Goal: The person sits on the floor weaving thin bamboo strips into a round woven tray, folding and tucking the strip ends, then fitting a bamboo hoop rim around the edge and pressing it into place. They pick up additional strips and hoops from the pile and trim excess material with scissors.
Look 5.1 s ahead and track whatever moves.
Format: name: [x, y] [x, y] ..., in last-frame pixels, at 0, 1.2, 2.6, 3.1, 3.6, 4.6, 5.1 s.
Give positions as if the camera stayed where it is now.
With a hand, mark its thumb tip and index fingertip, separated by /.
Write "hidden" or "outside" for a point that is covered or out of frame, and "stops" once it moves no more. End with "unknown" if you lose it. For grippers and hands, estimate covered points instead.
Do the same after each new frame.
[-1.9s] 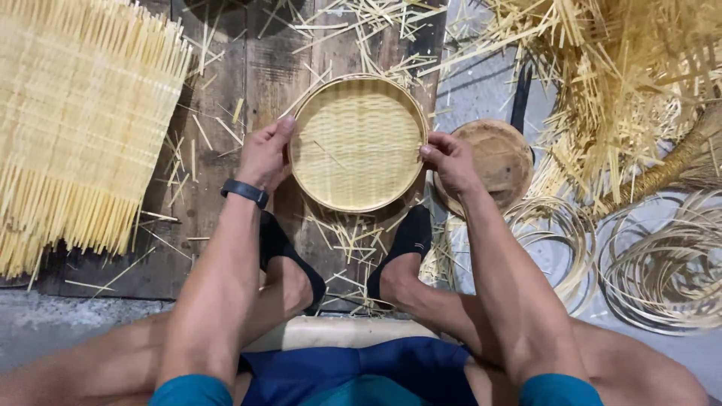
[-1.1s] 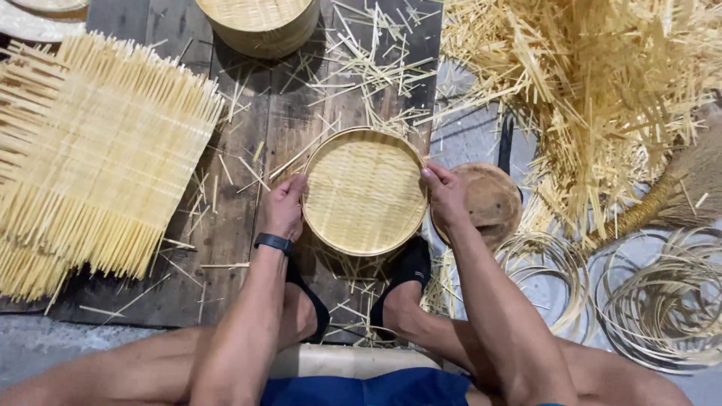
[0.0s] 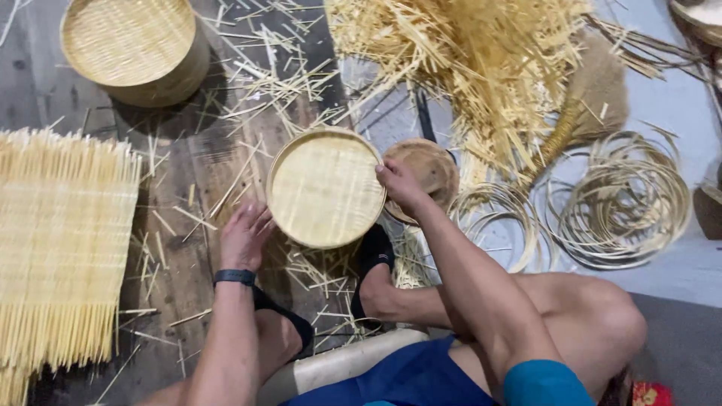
round woven bamboo tray: [326, 188] [293, 20] stops
round wooden disc mold: [423, 179] [418, 184] [303, 162] [303, 162] hidden hidden hidden
woven bamboo mat: [56, 248] [56, 248] [56, 205] [225, 98] [286, 170] [301, 159] [304, 160]
left hand: [250, 208]/[254, 201] [286, 238]/[289, 241] [119, 238]/[88, 233] [221, 177]/[221, 154] [290, 212]/[271, 188] [319, 216]/[332, 184] [320, 230]/[326, 185]
right hand: [376, 167]/[367, 167] [406, 198]/[447, 166] [400, 181]/[394, 184] [409, 122]/[373, 134] [360, 173]/[363, 170] [389, 174]/[404, 164] [458, 206]/[475, 200]

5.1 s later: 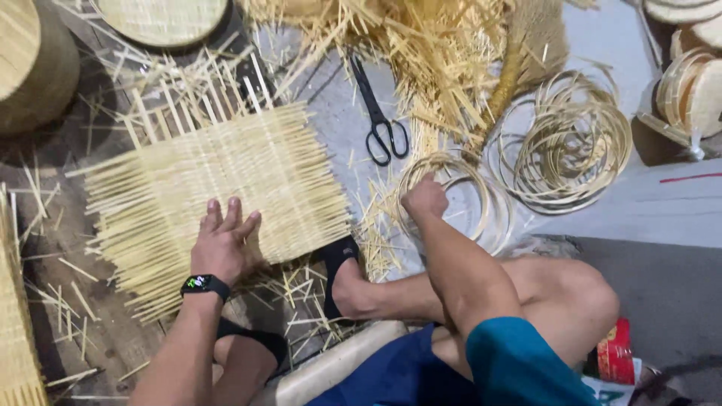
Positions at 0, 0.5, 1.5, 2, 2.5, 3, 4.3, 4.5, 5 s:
woven bamboo mat: [220, 192] [211, 209] stops
thin bamboo hoop: [451, 205] [262, 164] [310, 329] [289, 282] [234, 212] [209, 214] [226, 199] [236, 202] [241, 204]
left hand: [263, 264]/[256, 212] [135, 158]/[165, 146] [168, 217]/[207, 283] [147, 226]/[200, 252] [89, 197]/[110, 230] [74, 211]/[98, 229] [155, 215]/[152, 214] [162, 216]/[158, 217] [167, 215]/[163, 216]
right hand: [411, 191]/[428, 180] [369, 94]/[364, 103] [218, 292]/[226, 271] [262, 207]/[266, 175] [317, 124]/[309, 152] [287, 135]/[282, 159] [282, 170]/[287, 164] [292, 171]/[296, 167] [295, 173]/[300, 170]

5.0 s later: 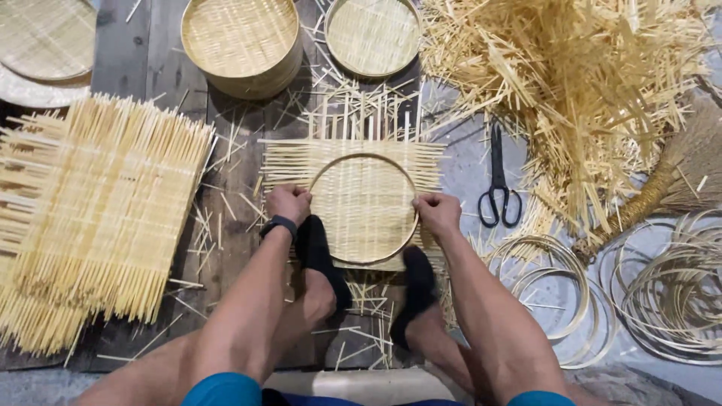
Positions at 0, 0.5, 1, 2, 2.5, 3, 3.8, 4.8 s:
woven bamboo mat: [357, 201] [357, 201] [372, 187] [379, 189] [362, 221] [357, 217] [348, 226] [356, 210]
thin bamboo hoop: [362, 209] [362, 208] [373, 209] [376, 208] [355, 233] [351, 227] [344, 234] hidden
left hand: [308, 195]/[304, 195] [323, 185]/[320, 181] [366, 157]/[365, 155] [365, 159]/[364, 154] [353, 173]/[345, 181] [351, 171]/[340, 187] [311, 182]/[309, 190] [363, 254]/[367, 238]
right hand: [415, 201]/[419, 201] [381, 222]/[396, 189] [346, 267]/[347, 222] [349, 239]/[350, 218] [374, 179]/[368, 177] [385, 173]/[383, 187] [342, 166]/[350, 181] [457, 214]/[455, 214]

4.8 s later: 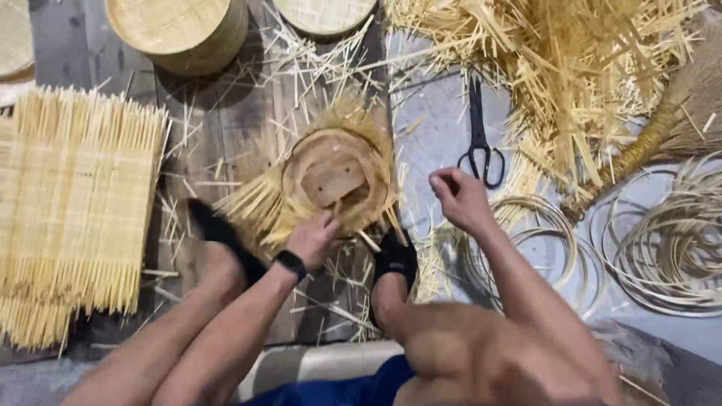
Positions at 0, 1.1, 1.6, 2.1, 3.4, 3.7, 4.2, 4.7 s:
round wooden disc mold: [336, 178] [328, 174] [334, 184] [340, 190] [346, 197] [337, 195] stops
woven bamboo mat: [316, 192] [320, 182] [329, 191] [337, 193] [332, 196] [321, 194] [329, 195] [329, 195]
black scissors: [478, 140] [425, 195] [395, 180] [393, 152] [381, 138] [401, 151] [386, 143] [369, 146]
left hand: [336, 235]/[338, 218] [356, 171]/[305, 146] [364, 180]/[312, 155] [366, 191]/[319, 163] [358, 219]/[357, 166] [379, 200]/[355, 173] [367, 225]/[365, 191] [353, 238]/[364, 206]
right hand: [438, 180]/[437, 179] [437, 228]/[460, 224] [417, 215]/[443, 211] [416, 193]/[434, 176] [414, 168]/[428, 156] [423, 173]/[437, 163] [414, 172]/[430, 159] [407, 165]/[415, 155]

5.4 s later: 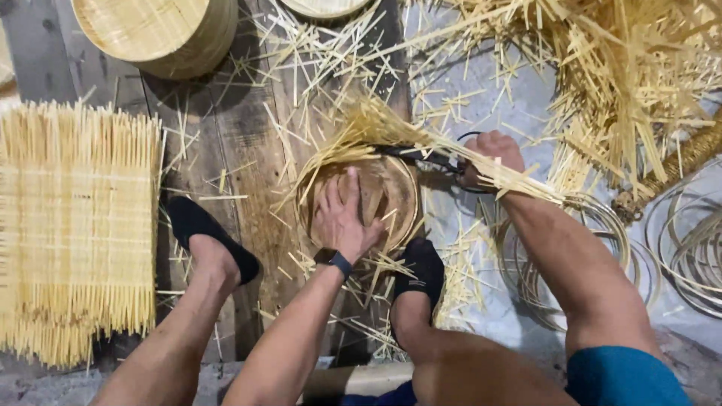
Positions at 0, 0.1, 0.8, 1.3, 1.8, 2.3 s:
round wooden disc mold: [359, 205] [357, 208] [354, 203] [355, 199] [370, 189] [359, 198]
woven bamboo mat: [353, 196] [351, 199] [354, 197] [355, 199] [370, 189] [359, 198]
black scissors: [429, 158] [425, 159] [412, 147] [413, 150] [439, 143] [409, 154]
left hand: [376, 223]/[350, 167] [378, 223]/[352, 167] [367, 231]/[361, 171] [387, 228]/[377, 185] [385, 232]/[396, 197] [365, 237]/[385, 216]
right hand: [462, 172]/[469, 157] [455, 176]/[466, 156] [456, 159]/[456, 147] [463, 153]/[466, 148] [452, 165]/[455, 156] [489, 154]/[491, 141]

